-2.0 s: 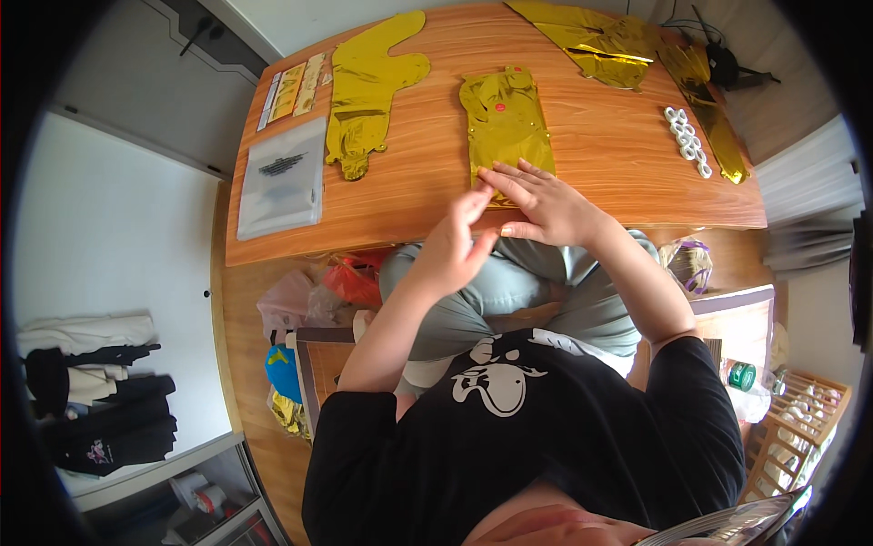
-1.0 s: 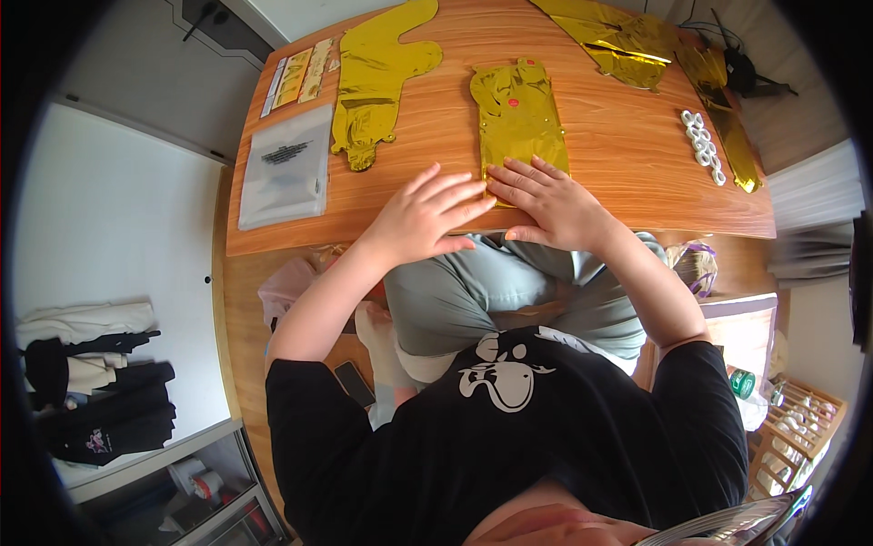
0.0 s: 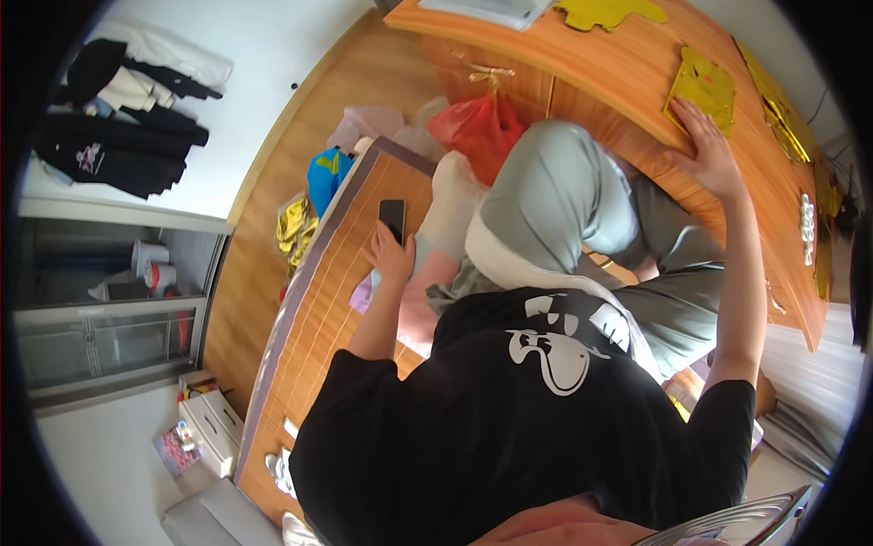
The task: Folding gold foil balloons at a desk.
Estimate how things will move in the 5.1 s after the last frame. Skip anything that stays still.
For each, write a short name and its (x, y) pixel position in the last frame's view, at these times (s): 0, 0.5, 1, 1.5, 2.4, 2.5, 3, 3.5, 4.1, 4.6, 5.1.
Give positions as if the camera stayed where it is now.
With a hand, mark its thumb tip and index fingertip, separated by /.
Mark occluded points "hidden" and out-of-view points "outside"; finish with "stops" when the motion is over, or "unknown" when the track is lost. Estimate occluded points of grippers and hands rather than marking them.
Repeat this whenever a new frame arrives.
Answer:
gold foil balloon with red dots: (703, 93) (703, 92) (703, 90) (700, 90) (709, 120) (714, 119) (703, 130) (698, 130) (694, 135) stops
left hand: (413, 237)/(382, 217) (407, 247)/(362, 228) (409, 254)/(369, 234) (407, 254)/(371, 236) (598, 179)/(611, 122) (640, 181)/(670, 124) (649, 158)/(691, 116) (645, 150)/(687, 120) (643, 146)/(678, 125) (658, 141)/(677, 124) (646, 140)/(674, 126)
right hand: (674, 153)/(675, 103) (680, 143)/(680, 97) (681, 143)/(680, 96) (679, 145)/(677, 96) (681, 191)/(684, 125) (696, 189)/(697, 125) (706, 215)/(734, 154) (710, 186)/(718, 140) (708, 187)/(712, 150) (714, 183)/(713, 151) (711, 190)/(709, 153)

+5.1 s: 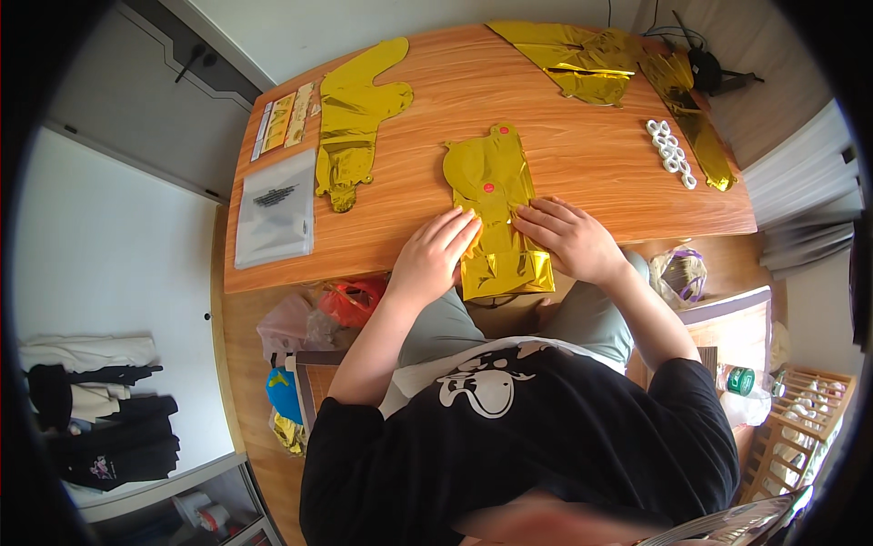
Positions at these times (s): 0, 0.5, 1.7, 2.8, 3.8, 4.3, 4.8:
gold foil balloon with red dots: (498, 213) (494, 184) (493, 173) (501, 178) (486, 175) (482, 177) (480, 178)
left hand: (463, 254)/(477, 222) (479, 222)/(469, 216) (475, 190)/(464, 157) (512, 215)/(517, 158) (482, 191)/(463, 139) (442, 245)/(449, 219) (453, 261)/(459, 223)
right hand: (547, 245)/(522, 219) (537, 218)/(537, 206) (520, 190)/(544, 145) (537, 213)/(550, 185) (475, 193)/(479, 146) unknown

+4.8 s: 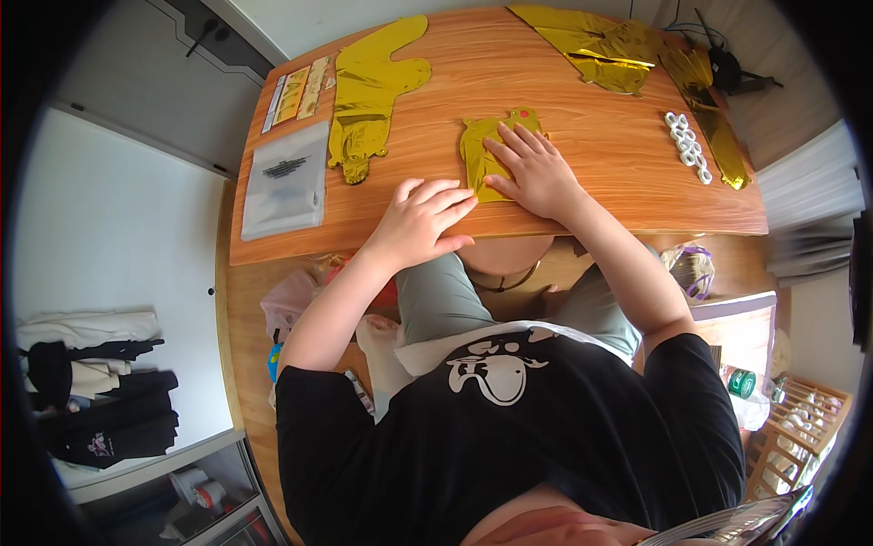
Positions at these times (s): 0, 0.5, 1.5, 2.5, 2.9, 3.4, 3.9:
gold foil balloon with red dots: (496, 157) (514, 147) (518, 155) (520, 155) (520, 154) (514, 156) (495, 180)
left hand: (466, 240)/(474, 201) (519, 150)/(506, 128) (539, 167)/(503, 122) unknown
right hand: (489, 179)/(490, 138) (495, 172)/(491, 137) (574, 215)/(558, 189) (570, 224)/(554, 201) (554, 191)/(546, 143) (553, 204)/(539, 135) (555, 234)/(527, 162)

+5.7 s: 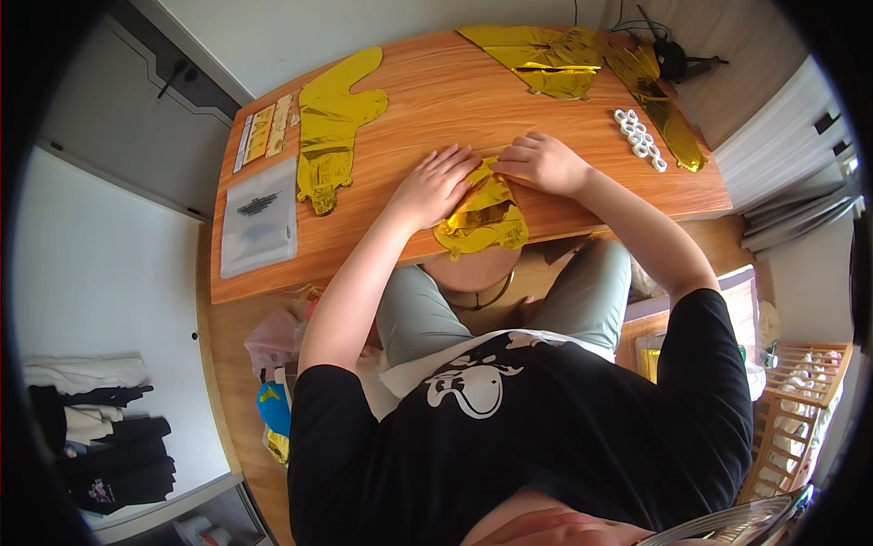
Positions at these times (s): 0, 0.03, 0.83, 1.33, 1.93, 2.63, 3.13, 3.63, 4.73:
right hand: (512, 173)/(497, 166) (511, 173)/(497, 166) (504, 179)/(493, 173) (510, 188)/(499, 178) (511, 194)/(500, 185) (522, 209)/(508, 197) (525, 215)/(509, 204) (524, 219)/(510, 205) (501, 204)/(492, 198)

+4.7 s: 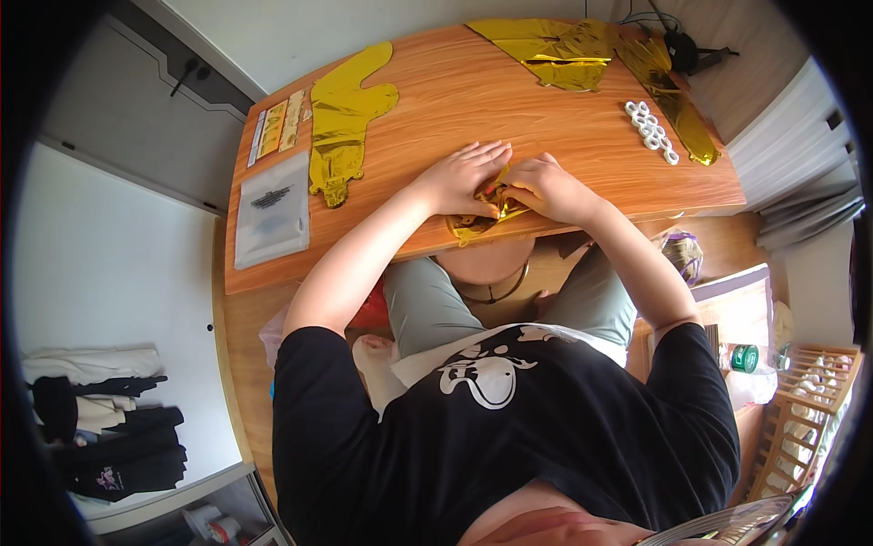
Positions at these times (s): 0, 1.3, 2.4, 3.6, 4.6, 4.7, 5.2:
gold foil balloon with red dots: (488, 207) (485, 200) (487, 208) (500, 206) (505, 208) stops
left hand: (498, 220)/(509, 149) (484, 184)/(502, 156) (477, 192)/(466, 164) (494, 197)/(496, 166) unknown
right hand: (512, 197)/(503, 190) (514, 194)/(504, 178) (503, 205)/(498, 190) (512, 223)/(517, 205) (540, 235)/(531, 220) (539, 234)/(532, 220) (542, 245)/(530, 224)

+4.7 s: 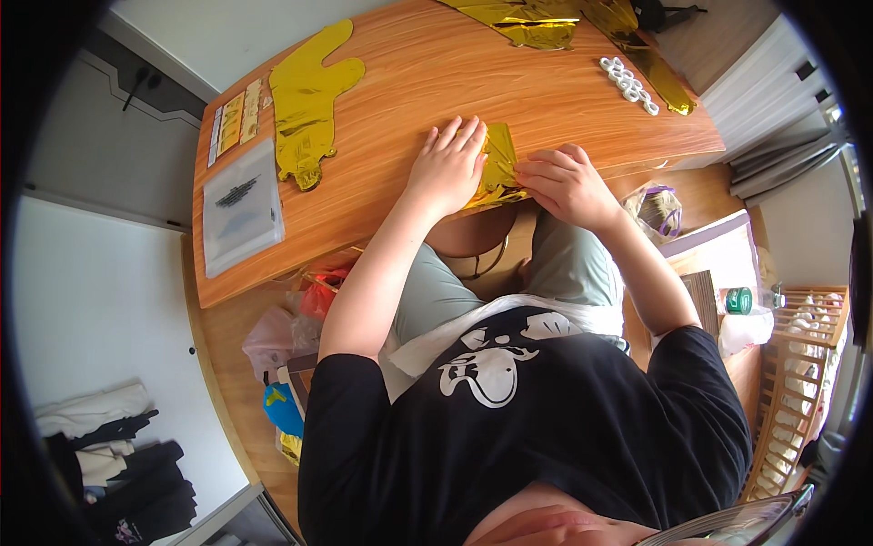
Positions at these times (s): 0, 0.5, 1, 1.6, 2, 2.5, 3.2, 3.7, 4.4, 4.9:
gold foil balloon with red dots: (494, 168) (496, 171) (491, 172) (490, 170) (486, 173) (474, 171) (471, 158) (472, 157) (471, 153) (484, 154)
right hand: (532, 191)/(523, 177) (536, 203)/(522, 181) (536, 193)/(513, 179) (514, 188)/(507, 180) (495, 159)/(495, 156) (485, 144)/(485, 139) (487, 128)/(491, 126) (484, 125)/(490, 123) (478, 130)/(486, 129) (515, 195)/(492, 164)

